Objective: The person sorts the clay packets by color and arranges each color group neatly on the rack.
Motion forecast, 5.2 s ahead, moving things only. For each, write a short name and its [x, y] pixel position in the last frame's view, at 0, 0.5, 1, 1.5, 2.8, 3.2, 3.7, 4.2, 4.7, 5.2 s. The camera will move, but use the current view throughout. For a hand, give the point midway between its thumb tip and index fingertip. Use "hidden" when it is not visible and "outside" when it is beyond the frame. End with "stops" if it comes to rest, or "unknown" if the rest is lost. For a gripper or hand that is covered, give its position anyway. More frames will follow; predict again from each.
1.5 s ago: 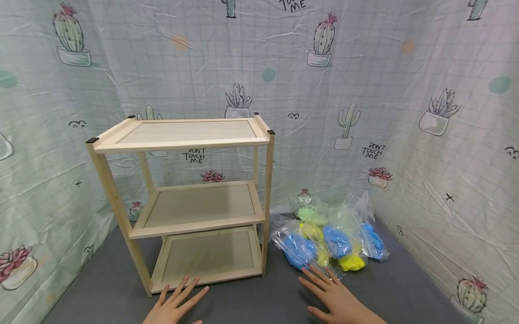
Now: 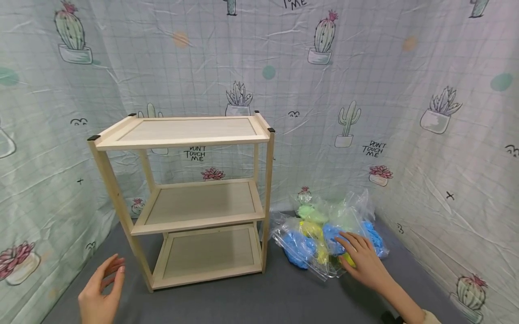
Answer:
bag of blue clay: [333, 237] [333, 237] [332, 237] [332, 236] [333, 233] [330, 216] [324, 169] [299, 130] [287, 103] [248, 106]
left hand: [118, 260] [132, 254] [138, 251] stops
right hand: [334, 248] [330, 246] [327, 245] [324, 243] [331, 237] [328, 222] [322, 175] [298, 140] [276, 112] [235, 113]

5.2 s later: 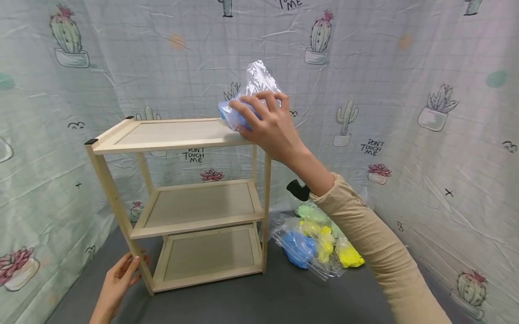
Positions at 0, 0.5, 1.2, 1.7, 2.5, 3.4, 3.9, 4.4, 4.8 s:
bag of blue clay: [245, 107] [236, 118] [234, 119] [216, 120] [168, 120] [143, 119] [147, 121] stops
right hand: [232, 115] [228, 129] [231, 142] [214, 142] [166, 144] [141, 147] [167, 156] [240, 181] [283, 204]

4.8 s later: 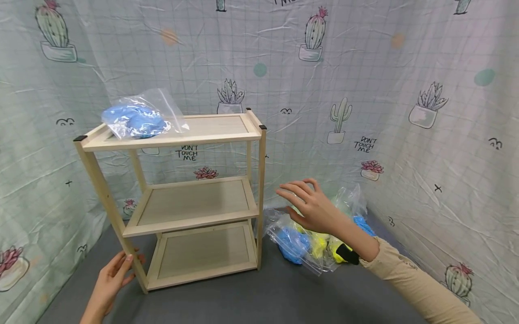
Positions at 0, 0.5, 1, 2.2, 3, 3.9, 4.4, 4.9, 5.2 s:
bag of blue clay: [293, 244] [293, 244] [293, 244] [288, 244] [287, 245] [288, 247] [289, 245] [291, 237] [292, 227]
right hand: [278, 201] [299, 229] [300, 240] [291, 255] [289, 253] [290, 255] [290, 253] [294, 245] [296, 235]

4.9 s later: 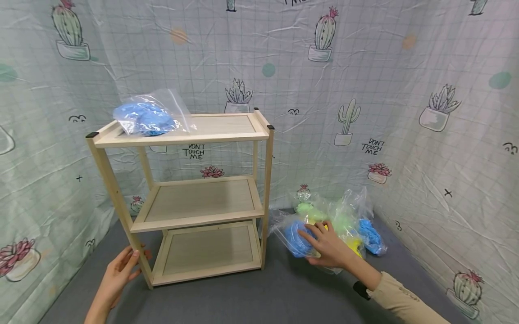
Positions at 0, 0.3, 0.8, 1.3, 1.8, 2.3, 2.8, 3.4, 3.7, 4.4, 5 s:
bag of blue clay: [149, 116] [149, 116] [149, 116] [149, 116] [149, 116] [149, 116] [149, 116] [149, 116] [149, 116] [149, 116] [137, 116]
bag of blue clay: [298, 238] [299, 228] [307, 200] [310, 166] [309, 123] [286, 107] [253, 111] [238, 116] [233, 117] [202, 116] [187, 115]
right hand: [299, 246] [301, 236] [309, 208] [313, 175] [312, 132] [290, 118] [254, 120] [245, 128] [241, 133] [205, 136] [188, 139]

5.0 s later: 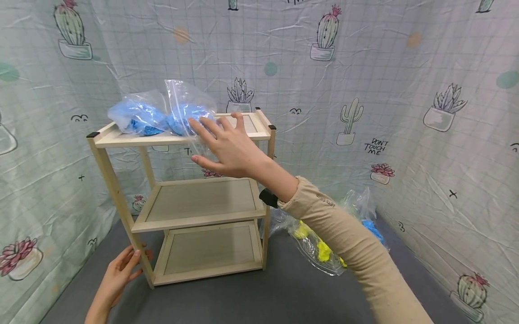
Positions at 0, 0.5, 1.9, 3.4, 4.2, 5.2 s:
bag of blue clay: [371, 229] [371, 229] [371, 229] [364, 240] [363, 239] [358, 230]
left hand: [142, 247] [141, 248] [144, 236] [144, 243] stops
right hand: [189, 139] [207, 140] [333, 199] [365, 240] [366, 240] [366, 227]

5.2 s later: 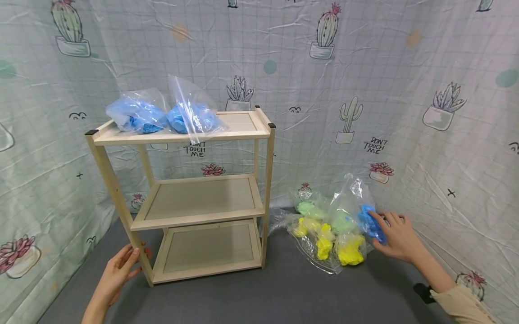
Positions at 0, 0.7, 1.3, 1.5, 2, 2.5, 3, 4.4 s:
bag of blue clay: [368, 221] [354, 183] [337, 139] [327, 123] [301, 112] [267, 108] [248, 112] [234, 117]
right hand: [370, 225] [359, 190] [342, 147] [331, 133] [298, 120] [266, 114] [243, 116] [239, 120]

